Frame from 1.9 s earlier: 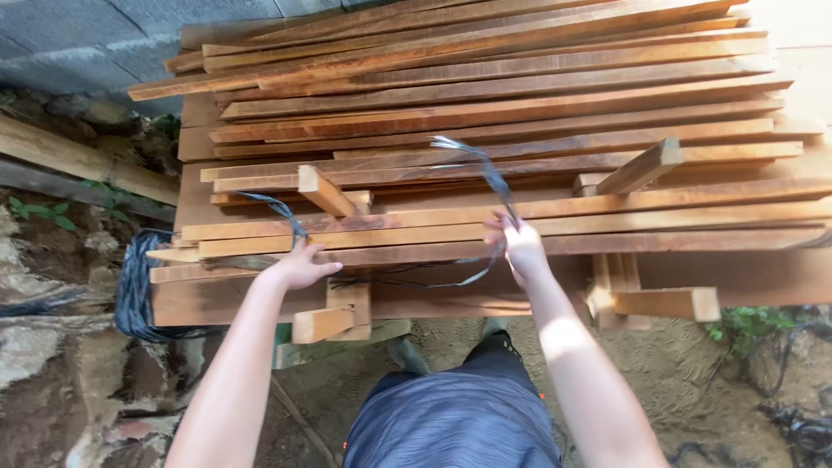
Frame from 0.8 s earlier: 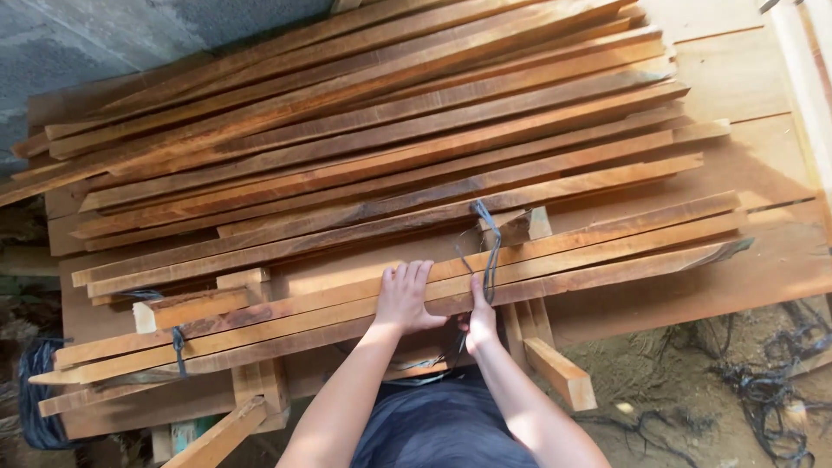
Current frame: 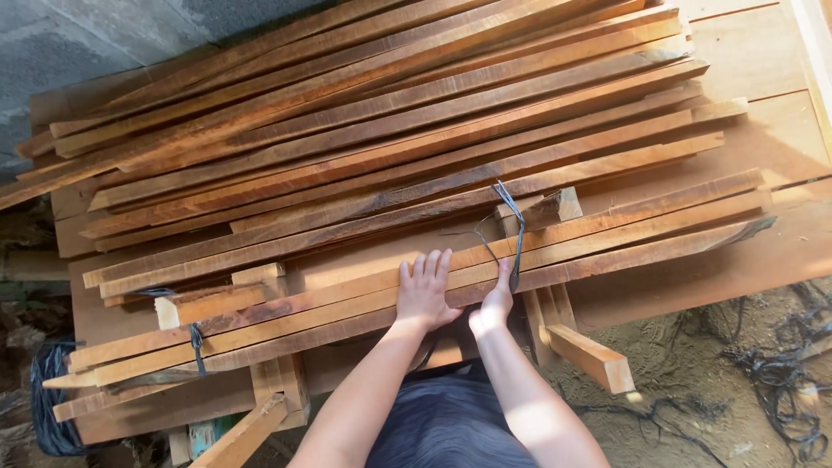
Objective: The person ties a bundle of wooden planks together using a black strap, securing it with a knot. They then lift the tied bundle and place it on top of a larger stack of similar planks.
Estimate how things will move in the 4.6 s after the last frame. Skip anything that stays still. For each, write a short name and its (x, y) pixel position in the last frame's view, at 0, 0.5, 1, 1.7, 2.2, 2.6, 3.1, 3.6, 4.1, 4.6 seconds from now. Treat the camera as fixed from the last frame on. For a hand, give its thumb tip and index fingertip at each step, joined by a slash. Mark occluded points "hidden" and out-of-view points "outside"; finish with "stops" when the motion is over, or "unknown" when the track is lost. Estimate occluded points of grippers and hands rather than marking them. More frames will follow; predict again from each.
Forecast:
black tying strap: (515, 270) (512, 268) (513, 276) (511, 314) (472, 368) (459, 372) (466, 347) (468, 347) (460, 358) (443, 257)
left hand: (458, 311)/(447, 251) (454, 312)/(445, 252) (454, 314)/(446, 254) (459, 311)/(449, 250) (458, 315)/(448, 254) (462, 312)/(447, 254) (455, 252)/(435, 264) (447, 262)/(426, 269) (441, 265)/(435, 273) (445, 239)/(450, 235)
right hand: (509, 250)/(500, 271) (506, 247)/(496, 265) (510, 250)/(500, 272) (542, 303)/(511, 295) (485, 364)/(478, 368) (474, 307)/(471, 300) (473, 301)/(464, 287) (486, 315)/(482, 310) (465, 319)/(465, 325) (473, 324)/(475, 330)

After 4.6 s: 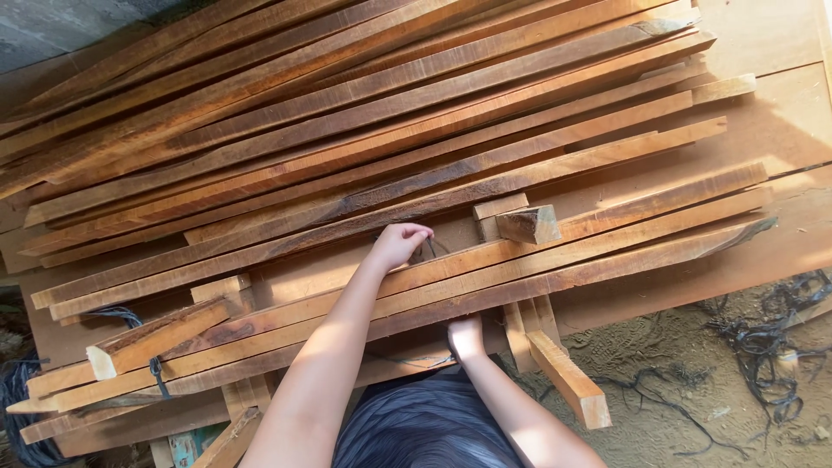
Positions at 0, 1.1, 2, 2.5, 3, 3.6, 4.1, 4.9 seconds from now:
black tying strap: (429, 250) (443, 229) (440, 229) (419, 216) (442, 221) (434, 212) (431, 182) (415, 233)
left hand: (428, 237)/(433, 232) (454, 240)/(448, 234) (432, 191)/(443, 199) (383, 134)/(403, 159) (400, 130)/(429, 135) (425, 168)/(415, 137) (405, 167)/(394, 164) (412, 183)/(421, 191)
right hand: (463, 313)/(466, 319) (445, 318)/(441, 313) (451, 323)/(449, 329) (457, 327)/(458, 321) (435, 279)/(437, 267) (414, 131)/(407, 138) (424, 192)/(453, 173) (463, 322)/(466, 323)

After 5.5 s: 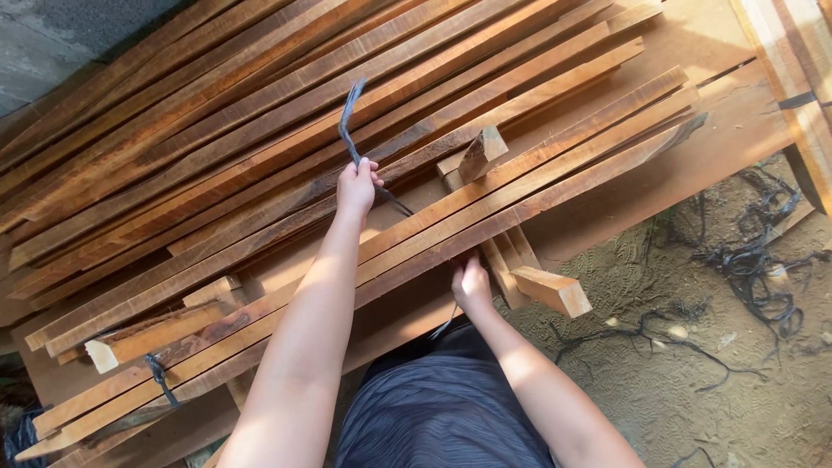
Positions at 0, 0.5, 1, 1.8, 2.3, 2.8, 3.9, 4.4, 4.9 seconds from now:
black tying strap: (394, 202) (404, 213) (402, 214) (415, 213) (392, 180) (400, 175) (412, 200) (422, 197) (395, 196)
left hand: (363, 161)/(378, 169) (359, 139)/(377, 157) (357, 130)/(372, 156) (397, 155)/(405, 180) (378, 129)/(394, 146) (400, 197)/(408, 194) (403, 172)/(414, 198) (393, 186)/(410, 195) (403, 190)/(405, 196)
right hand: (458, 276)/(461, 275) (464, 322)/(460, 328) (468, 330)/(467, 340) (456, 150)/(423, 153) (387, 189)/(386, 198) (388, 165)/(385, 180) (419, 229)/(406, 231) (422, 211)/(410, 221) (393, 209)/(389, 214)

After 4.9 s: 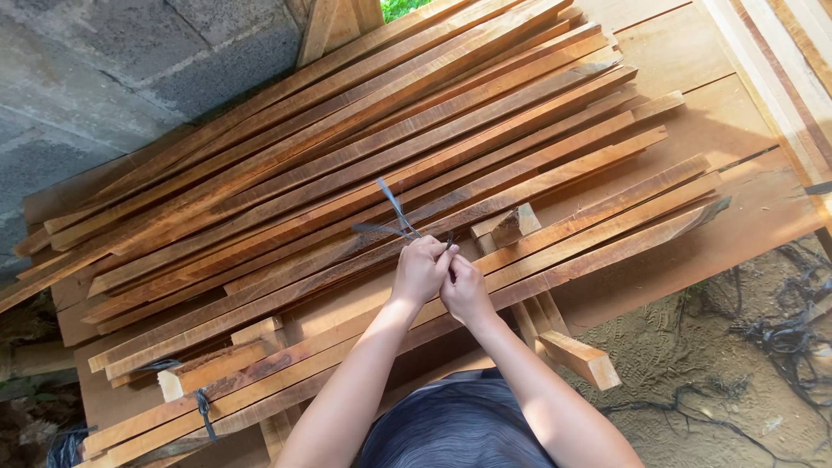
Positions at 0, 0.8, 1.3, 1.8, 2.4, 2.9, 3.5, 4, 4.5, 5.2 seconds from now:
black tying strap: (446, 255) (452, 247) (454, 250) (449, 247) (453, 242) (451, 241) (443, 239) (441, 246) (471, 249) (446, 243)
left hand: (453, 250)/(454, 255) (446, 236)/(457, 238) (453, 248)/(456, 250) (415, 206)/(432, 215) (434, 224)/(442, 223) (446, 240)/(446, 236) (441, 236)/(441, 236) (431, 235)/(431, 235) (420, 231)/(419, 228) (437, 254)/(441, 249)
right hand: (443, 267)/(439, 272) (453, 245)/(448, 259) (459, 237)/(455, 247) (448, 234)/(446, 243) (454, 230)/(452, 240) (444, 229)/(443, 234) (446, 176)/(446, 200) (451, 160)/(471, 164) (472, 240)/(460, 246) (438, 239)/(433, 239)

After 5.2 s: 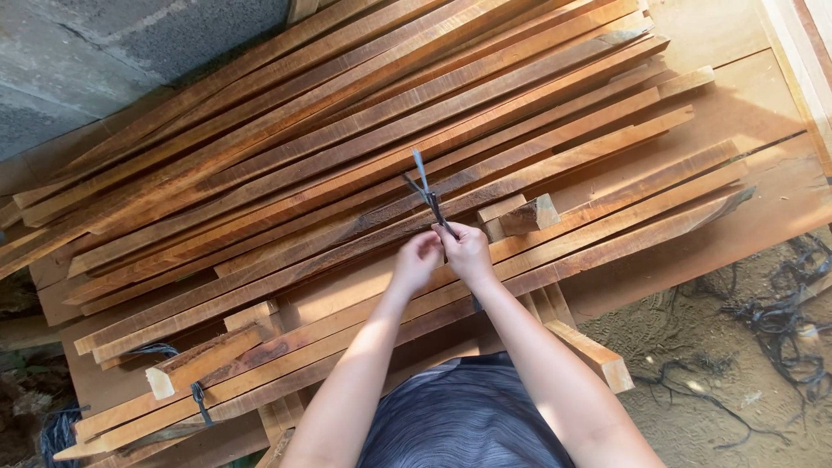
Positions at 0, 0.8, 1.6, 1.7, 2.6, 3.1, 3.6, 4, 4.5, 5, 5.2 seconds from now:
black tying strap: (445, 231) (439, 229) (444, 228) (443, 226) (468, 233) (466, 244) (454, 261) (464, 252) (442, 259) (447, 249) (448, 248)
left hand: (434, 242)/(438, 236) (398, 165)/(410, 170) (222, 141)/(213, 125) (316, 194)/(308, 175) (448, 238)/(452, 249) (458, 255)/(473, 265) (447, 246)/(457, 262) (446, 254)/(447, 263) (455, 256)/(457, 256) (448, 237)/(446, 253) (456, 243)/(443, 260)
right hand: (436, 229)/(431, 228) (431, 234)/(426, 239) (435, 230)/(430, 236) (432, 229)/(429, 236) (461, 200)/(442, 212) (451, 158)/(434, 175) (463, 276)/(456, 269) (472, 261)/(461, 260) (447, 268)/(444, 274) (451, 252)/(450, 272) (453, 248)/(452, 267)

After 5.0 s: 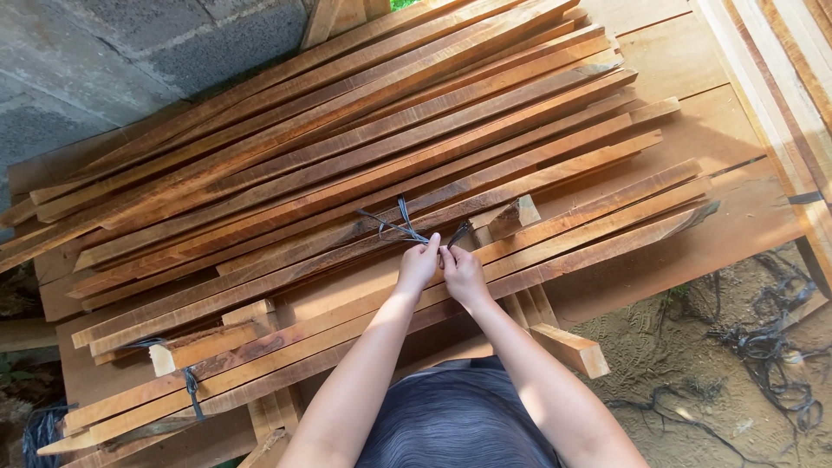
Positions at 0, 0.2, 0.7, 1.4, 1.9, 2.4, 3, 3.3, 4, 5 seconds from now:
left hand: (441, 238)/(440, 256) (448, 243)/(437, 263) (441, 237)/(445, 251) (447, 232)/(449, 242) (448, 243)/(449, 246) (444, 249)/(443, 254) (442, 243)/(440, 251) (438, 239)/(442, 244) (422, 232)/(428, 237) (440, 324)/(428, 262)
right hand: (443, 251)/(442, 270) (445, 248)/(444, 267) (441, 247)/(439, 261) (450, 237)/(445, 248) (453, 236)/(454, 238) (456, 254)/(446, 247) (446, 260)/(444, 251) (445, 248)/(440, 248) (449, 282)/(455, 289) (448, 271)/(458, 277)

